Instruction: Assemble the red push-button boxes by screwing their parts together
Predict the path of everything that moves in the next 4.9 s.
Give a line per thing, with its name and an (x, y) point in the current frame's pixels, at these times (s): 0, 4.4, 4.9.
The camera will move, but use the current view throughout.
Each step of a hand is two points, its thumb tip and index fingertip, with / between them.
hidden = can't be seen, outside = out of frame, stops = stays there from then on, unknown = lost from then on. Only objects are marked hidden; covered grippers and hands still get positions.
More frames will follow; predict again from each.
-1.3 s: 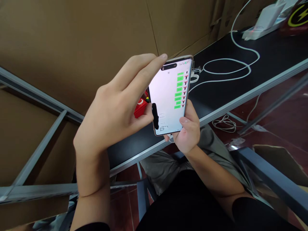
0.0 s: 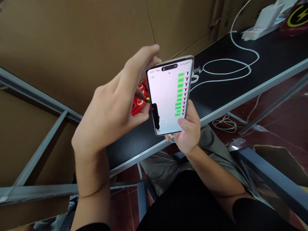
smartphone: (170, 96) (230, 55) (224, 56)
right hand: (172, 116)/(172, 106) (225, 66)/(242, 56) (217, 65)/(231, 54)

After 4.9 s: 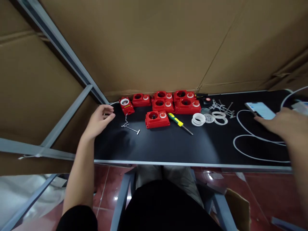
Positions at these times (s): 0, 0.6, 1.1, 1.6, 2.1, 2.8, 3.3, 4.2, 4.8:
red box with open round hole: (157, 119) (157, 119) (157, 119) (157, 119) (142, 117) (142, 106) stops
left hand: (116, 114)/(110, 111) (128, 124)/(126, 122) (137, 132)/(135, 131) (149, 130)/(145, 111) (136, 125)/(136, 110) (135, 115)/(138, 103) (131, 109)/(129, 96) (140, 112)/(136, 102) (125, 128)/(120, 129)
right hand: (250, 115)/(269, 112) (176, 122)/(181, 124) (177, 122)/(180, 121) (177, 122)/(180, 121) (176, 123)/(178, 121) (176, 124)/(177, 122) (177, 124)/(179, 123) (181, 126)/(183, 121) (172, 125)/(174, 119)

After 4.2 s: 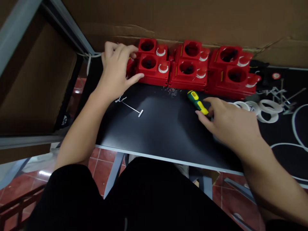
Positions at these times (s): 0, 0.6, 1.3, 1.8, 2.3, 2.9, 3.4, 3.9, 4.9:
red box with white collar: (130, 66) (120, 60) (111, 85) (123, 89) stops
metal T-shaped key: (134, 109) (134, 109) (154, 125) (149, 124) (151, 128) (152, 127) (152, 128) (152, 128) (152, 131)
white string: (120, 99) (124, 91) hidden hidden (159, 110) (163, 108) (164, 109) (167, 108) (157, 108)
left hand: (143, 79)/(139, 58) (118, 102)/(112, 103) (151, 105)/(147, 109) (137, 115)/(133, 118) (163, 111)/(154, 110) (160, 115)/(158, 111) (163, 109)/(155, 112) (163, 111)/(154, 114) (161, 116)/(157, 116)
right hand: (199, 111)/(202, 103) (189, 110)/(192, 98) (151, 118)/(151, 108) (147, 98)/(143, 87) (152, 117)/(157, 122) (167, 104)/(170, 120) (165, 103)/(171, 122) (172, 100)/(180, 119) (154, 117)/(163, 116)

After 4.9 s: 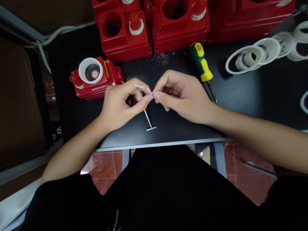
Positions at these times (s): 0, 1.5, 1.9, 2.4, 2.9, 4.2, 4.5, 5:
white string: (146, 90) (148, 100) (148, 101) (147, 103) (147, 102) (148, 97) stops
left hand: (154, 98)/(150, 99) (149, 102)/(143, 104) (143, 105)/(143, 105) (143, 108)/(139, 105) (142, 109)/(139, 107) (141, 102)/(140, 102) (146, 102)/(142, 103) (152, 105)/(145, 105)
right hand: (143, 103)/(156, 97) (141, 111)/(152, 105) (144, 109)/(151, 106) (146, 108)/(151, 108) (145, 111)/(155, 109) (152, 103)/(155, 103) (151, 104)/(151, 107) (153, 105)/(153, 107)

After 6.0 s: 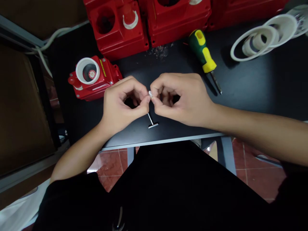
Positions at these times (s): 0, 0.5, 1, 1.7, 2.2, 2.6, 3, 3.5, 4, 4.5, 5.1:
metal T-shaped key: (151, 120) (149, 116) (147, 111) (150, 106) (154, 102) (151, 100) (151, 98) outside outside outside outside
white string: (150, 94) (149, 93) (147, 88) (155, 79) (154, 78) (144, 83) (140, 78) (155, 21) (170, 35) (170, 34) (164, 46)
left hand: (159, 100)/(144, 102) (152, 94)/(136, 97) (144, 83)/(128, 91) (134, 89)/(139, 89) (138, 87)/(139, 94) (136, 83)/(135, 92) (134, 78)/(134, 90) (131, 77)/(130, 89) (132, 83)/(135, 93) (131, 84)/(136, 94) (133, 96)/(130, 107)
right hand: (154, 102)/(158, 105) (157, 102)/(164, 105) (157, 99)/(169, 98) (166, 80)/(174, 76) (164, 77)/(174, 73) (152, 95)/(157, 95) (147, 100)/(151, 106) (206, 12)/(202, 37) outside outside outside/(220, 15)

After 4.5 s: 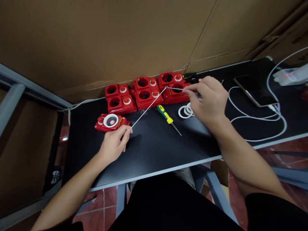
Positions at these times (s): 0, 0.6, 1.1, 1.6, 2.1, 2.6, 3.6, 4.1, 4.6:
metal T-shaped key: (177, 89) (169, 94) (162, 108) hidden hidden (207, 81) hidden hidden hidden
white string: (148, 108) (146, 112) (144, 121) (146, 129) (147, 129) (145, 142) (144, 142) (144, 143) (141, 142)
left hand: (128, 131)/(130, 136) (129, 138)/(126, 145) (130, 141)/(130, 149) (132, 144)/(124, 156) (134, 143)/(124, 155) (135, 145)/(127, 156) (138, 146)/(142, 146) (138, 147)/(142, 146) (136, 145)/(140, 142)
right hand: (183, 88)/(180, 92) (172, 97)/(171, 100) (163, 109)/(162, 113) (158, 119)/(156, 122) (162, 115)/(158, 120) (224, 67)/(201, 74) (234, 68)/(222, 67) (180, 99)/(175, 104) (141, 147)/(148, 149)

